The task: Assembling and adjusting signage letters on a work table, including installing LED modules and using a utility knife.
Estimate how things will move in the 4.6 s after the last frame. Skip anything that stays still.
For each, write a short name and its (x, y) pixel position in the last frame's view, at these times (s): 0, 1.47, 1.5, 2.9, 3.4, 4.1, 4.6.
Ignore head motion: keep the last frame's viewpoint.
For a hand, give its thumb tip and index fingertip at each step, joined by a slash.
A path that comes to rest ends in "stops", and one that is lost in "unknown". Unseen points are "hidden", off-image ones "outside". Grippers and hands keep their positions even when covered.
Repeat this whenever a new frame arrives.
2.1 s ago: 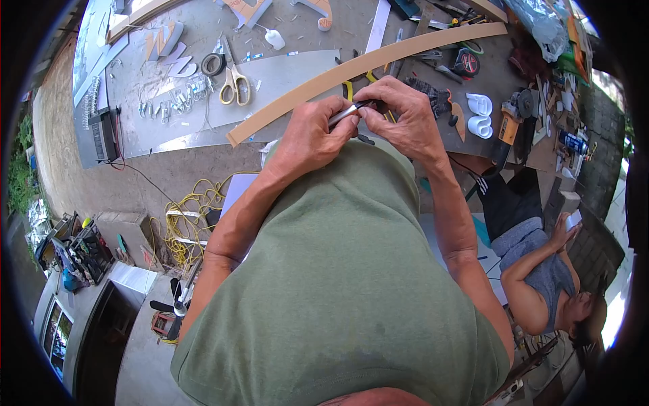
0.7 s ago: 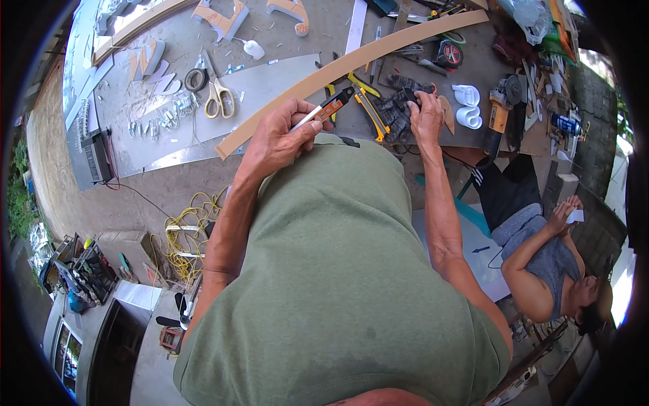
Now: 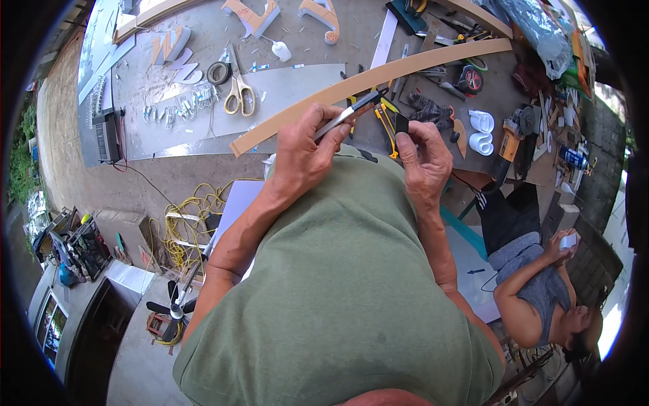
white blade case with orange label: (340, 120) (335, 122) (335, 122) (340, 103) (358, 118) (337, 165) (339, 170)
black and orange case cap: (370, 99) (364, 105) (364, 105) (362, 90) (383, 109) (370, 164) (371, 171)
short dark blade piece: (402, 123) (358, 119) (358, 120) (433, 113) hidden hidden hidden
left hand: (345, 130)/(342, 117) (346, 124)/(342, 119) (346, 125)/(342, 119) (333, 101)/(340, 104) (350, 116)/(354, 120) (352, 172)/(352, 167) (353, 178)/(356, 169)
right hand: (399, 136)/(405, 126) (369, 137)/(370, 125) (368, 138)/(370, 125) (434, 118)/(434, 116) (418, 107)/(407, 104) (361, 172)/(357, 165) (364, 178)/(361, 169)

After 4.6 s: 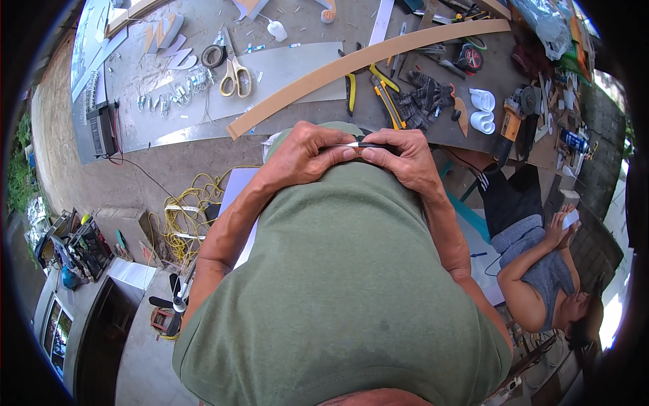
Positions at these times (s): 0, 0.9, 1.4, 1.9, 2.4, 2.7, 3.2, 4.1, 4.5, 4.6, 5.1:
white blade case with orange label: (341, 146) (351, 166) (336, 157) (345, 145) (338, 138) (326, 106) (317, 89) (328, 123) stops
black and orange case cap: (373, 146) (364, 167) (393, 169) (392, 159) (406, 151) (411, 93) (361, 82) stops
long utility knife blade: hidden hidden (363, 166) (368, 155) (373, 147) (350, 95) (336, 68) (346, 80) stops
left hand: (355, 153)/(357, 145) (357, 177)/(342, 168) (342, 170)/(335, 161) (358, 164)/(360, 143) (353, 147)/(354, 137) (337, 107)/(337, 109) (330, 89)/(330, 82) (341, 90)/(355, 97) (337, 87)/(354, 94) stops
right hand: (366, 153)/(363, 144) (361, 177)/(375, 169) (383, 177)/(387, 170) (381, 171)/(390, 157) (396, 161)/(405, 150) (400, 96)/(400, 91) (368, 62)/(368, 52) (361, 77)/(359, 67) (360, 79)/(360, 70) (361, 78)/(360, 69) (361, 74)/(360, 64)

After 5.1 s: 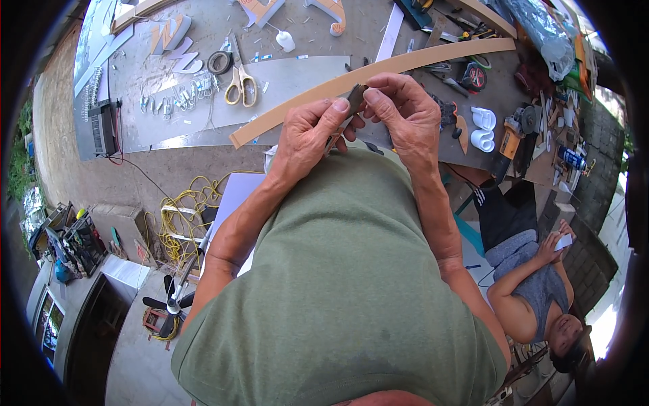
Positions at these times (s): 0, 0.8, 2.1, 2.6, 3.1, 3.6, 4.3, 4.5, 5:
white blade case with orange label: (335, 137) (334, 136) (334, 126) (329, 116) (340, 112) (341, 108) (340, 116) stops
long utility knife blade: (355, 98) (356, 103) (371, 100) (405, 84) (434, 100) (395, 98) (375, 88) (374, 89) (368, 97)
left hand: (345, 104)/(360, 114) (311, 88)/(359, 107) (342, 138)/(348, 91) (342, 129)/(345, 88) (353, 126)/(355, 86) (354, 117)/(357, 89) (358, 127)/(364, 103) (355, 125)/(359, 98) (355, 126)/(360, 115)
right hand: (370, 95)/(369, 84) (370, 96)/(369, 89) (397, 82)/(395, 68) (442, 73)/(442, 57) (437, 80)/(422, 64) (431, 81)/(427, 65) (406, 74)/(409, 57) (402, 74)/(403, 60) (396, 80)/(391, 69)

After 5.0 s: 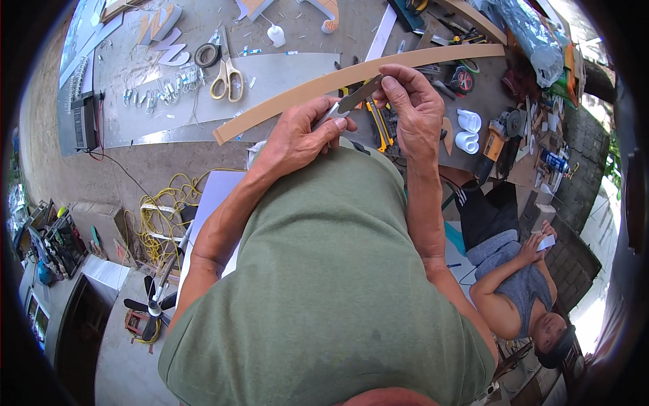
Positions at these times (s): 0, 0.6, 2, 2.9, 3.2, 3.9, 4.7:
white blade case with orange label: (329, 117) (333, 116) (337, 112) (348, 119) (342, 113) (289, 73) (290, 81)
long utility knife blade: (359, 95) (355, 99) (366, 103) (386, 115) (383, 100) (429, 73) (361, 113)
left hand: (345, 124)/(350, 113) (342, 113)/(348, 124) (335, 119)/(340, 102) (353, 129)/(358, 109) (355, 127)/(354, 107) (302, 76)/(296, 65) (358, 106)/(353, 93)
right hand: (389, 80)/(384, 68) (377, 90)/(372, 84) (381, 108)/(400, 94) (404, 113)/(407, 106) (414, 95)/(419, 84) (449, 76)/(448, 68) (379, 89)/(395, 62)

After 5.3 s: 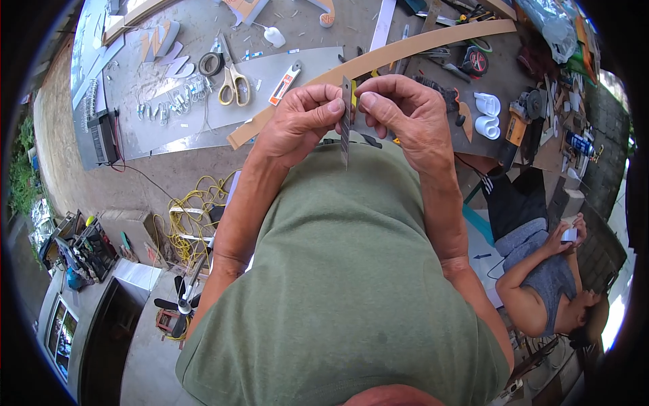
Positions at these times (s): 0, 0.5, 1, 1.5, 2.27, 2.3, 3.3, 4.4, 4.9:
left hand: (337, 104)/(350, 104) (338, 107)/(350, 113) (339, 109)/(347, 112) (339, 110)/(345, 111) (344, 111)/(341, 107) (343, 112)/(341, 107) (342, 122)/(343, 114) (343, 115)/(343, 110) (346, 113)/(344, 107)
right hand: (368, 96)/(361, 88) (359, 99)/(351, 97) (359, 97)/(351, 98) (359, 95)/(351, 97) (358, 107)/(350, 97) (358, 108)/(350, 98) (356, 120)/(350, 110) (364, 109)/(358, 103) (366, 103)/(361, 100)

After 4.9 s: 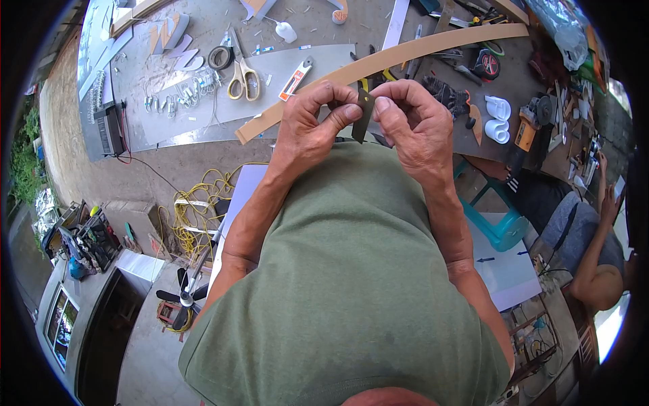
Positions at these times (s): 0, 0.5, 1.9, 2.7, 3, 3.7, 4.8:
long utility knife blade: (363, 116) (373, 118) (385, 97) (398, 64) (394, 57) hidden (397, 60)
long utility knife blade: hidden hidden (361, 100) (316, 95) (334, 96) (344, 63) (322, 56)
left hand: (358, 112)/(356, 106) (365, 114)/(363, 108) (363, 100)/(355, 96) (312, 89)/(309, 88) (336, 92)/(328, 92) (300, 83)/(290, 69) (305, 81)/(297, 72)
right hand: (379, 103)/(374, 99) (383, 95)/(381, 95) (397, 78)/(397, 80) (400, 49)/(401, 51) (394, 46)/(393, 45) (362, 48)/(360, 51) (337, 42)/(337, 47)

